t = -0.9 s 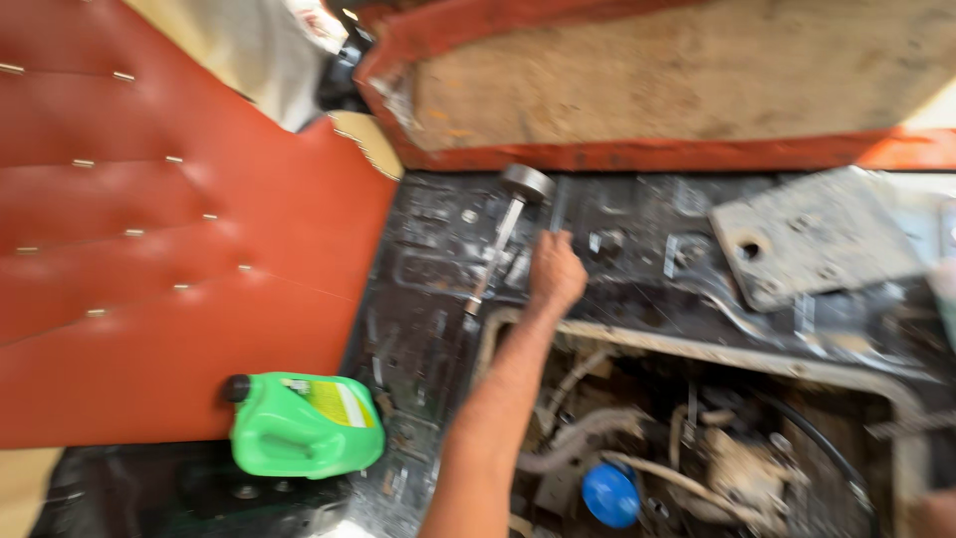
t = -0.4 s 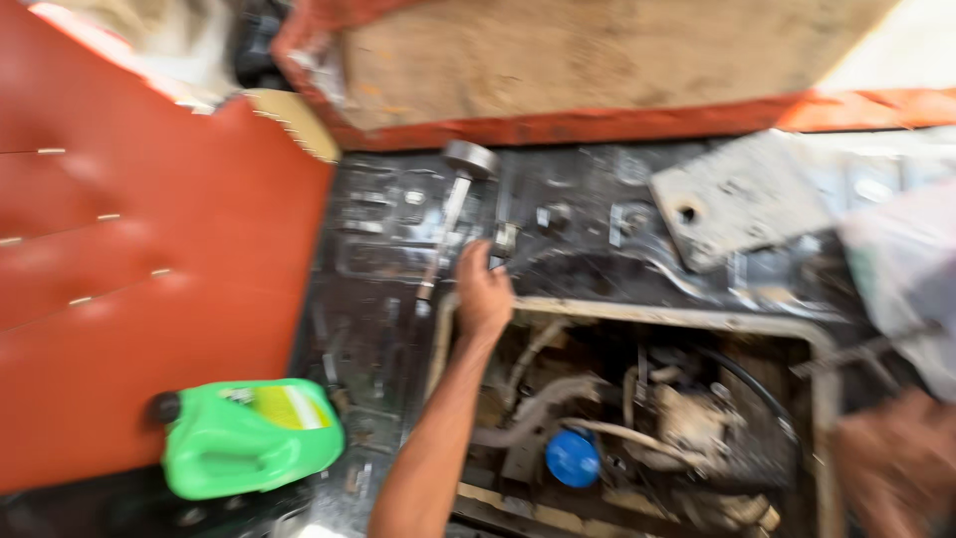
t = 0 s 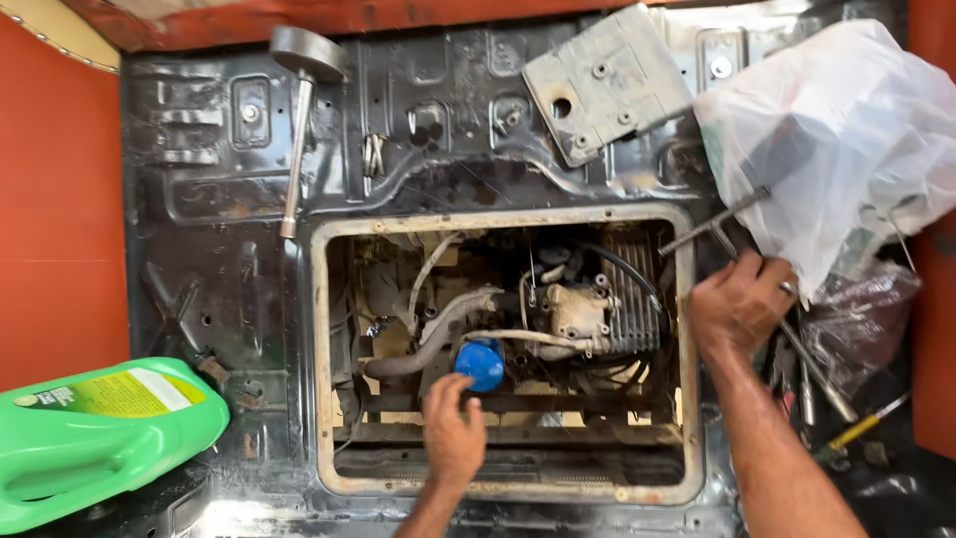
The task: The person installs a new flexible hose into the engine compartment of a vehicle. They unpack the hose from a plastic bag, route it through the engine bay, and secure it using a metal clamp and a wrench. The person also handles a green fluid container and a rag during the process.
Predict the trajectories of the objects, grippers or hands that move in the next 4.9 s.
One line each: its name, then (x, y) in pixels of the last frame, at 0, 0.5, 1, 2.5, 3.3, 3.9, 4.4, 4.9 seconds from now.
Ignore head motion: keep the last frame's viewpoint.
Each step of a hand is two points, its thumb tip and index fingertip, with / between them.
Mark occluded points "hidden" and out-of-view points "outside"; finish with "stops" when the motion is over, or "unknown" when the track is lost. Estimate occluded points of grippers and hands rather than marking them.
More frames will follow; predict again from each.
metal engine valve cover with attached hose: (580, 315) (580, 315) (574, 317) (586, 460) outside outside outside hidden
left hand: (474, 393)/(466, 373) (536, 299)/(521, 300) (535, 303)/(524, 300) (527, 416)/(522, 398) outside outside outside outside
right hand: (734, 271)/(748, 261) (723, 279)/(736, 270) (720, 276)/(733, 267) (726, 274)/(740, 267) (711, 273)/(732, 262) unknown

